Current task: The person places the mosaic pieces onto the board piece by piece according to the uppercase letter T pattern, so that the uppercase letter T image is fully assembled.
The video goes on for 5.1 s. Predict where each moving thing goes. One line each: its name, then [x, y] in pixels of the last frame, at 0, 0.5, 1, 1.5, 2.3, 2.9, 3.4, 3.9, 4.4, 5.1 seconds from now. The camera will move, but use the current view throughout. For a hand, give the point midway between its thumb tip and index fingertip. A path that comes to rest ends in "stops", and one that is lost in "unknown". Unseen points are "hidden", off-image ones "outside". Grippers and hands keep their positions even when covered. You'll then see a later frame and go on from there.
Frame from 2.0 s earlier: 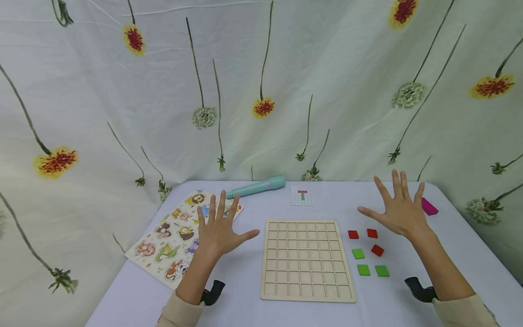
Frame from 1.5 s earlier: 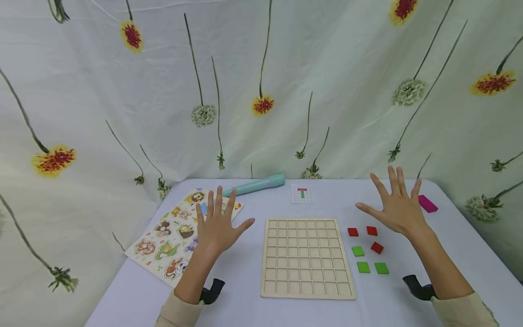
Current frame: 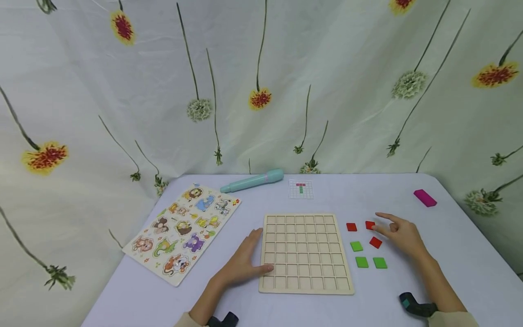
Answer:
red square mosaic tile: [370, 225] [370, 225] [360, 217] [324, 219] [290, 226] stops
right hand: [364, 221] [363, 226] [353, 219] [315, 220] [281, 225] [281, 227] [291, 225] [328, 222] [343, 222] [342, 226]

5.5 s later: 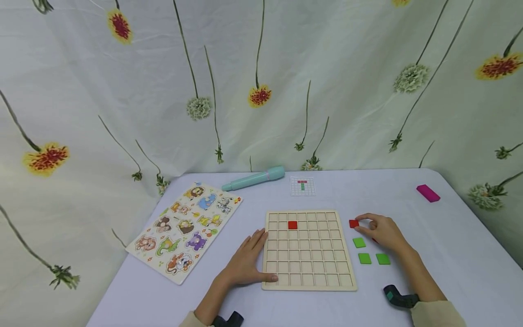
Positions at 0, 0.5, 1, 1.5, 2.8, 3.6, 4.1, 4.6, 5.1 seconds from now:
red square mosaic tile: [354, 223] [350, 216] [323, 221] [303, 222] stops
right hand: [345, 223] [341, 218] [314, 222] [294, 223] [298, 224] [352, 233] [368, 236] stops

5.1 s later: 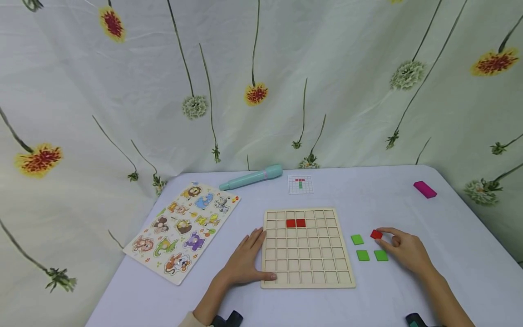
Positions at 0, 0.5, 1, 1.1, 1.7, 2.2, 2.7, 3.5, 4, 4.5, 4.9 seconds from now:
red square mosaic tile: [377, 234] [375, 231] [356, 228] [348, 227] [319, 224] [311, 222] stops
right hand: [367, 235] [366, 233] [346, 229] [338, 228] [308, 224] [300, 221] [300, 221] [321, 228] [346, 236] stops

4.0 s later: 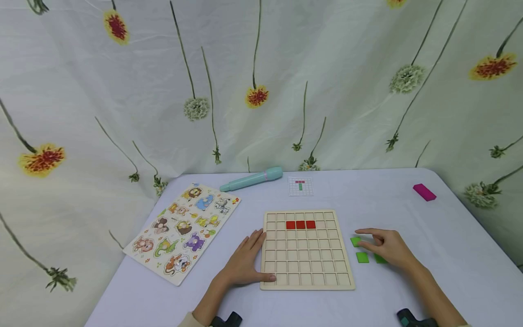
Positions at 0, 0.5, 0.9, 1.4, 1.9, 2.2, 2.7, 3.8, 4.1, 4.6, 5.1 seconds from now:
green square mosaic tile: [355, 242] [355, 242] [356, 241] [357, 240] [353, 237] [342, 237] [315, 236] [301, 233] stops
right hand: [346, 238] [348, 240] [347, 241] [348, 241] [344, 238] [332, 238] [306, 236] [292, 233] [292, 233] [298, 237] [329, 249]

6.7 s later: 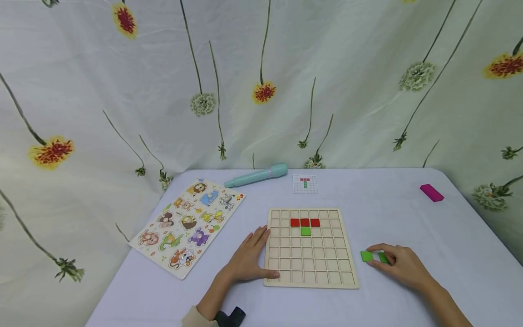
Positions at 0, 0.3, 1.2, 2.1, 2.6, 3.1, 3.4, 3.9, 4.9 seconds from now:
green square mosaic tile: [367, 256] [367, 255] [336, 246] [307, 240] stops
right hand: [357, 257] [357, 256] [326, 247] [297, 240] [296, 241] [299, 243] [315, 246] [354, 255] [373, 258]

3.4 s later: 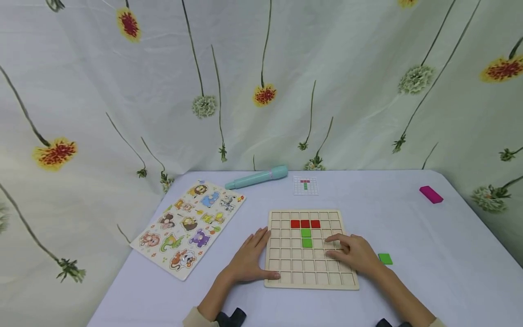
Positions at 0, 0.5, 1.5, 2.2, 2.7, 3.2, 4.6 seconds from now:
green square mosaic tile: [386, 259] [386, 259] [386, 259] [385, 259] [386, 257] [374, 255] [308, 251]
right hand: [315, 247] [354, 257] [373, 259] [374, 260] [374, 259] [363, 257] [296, 254]

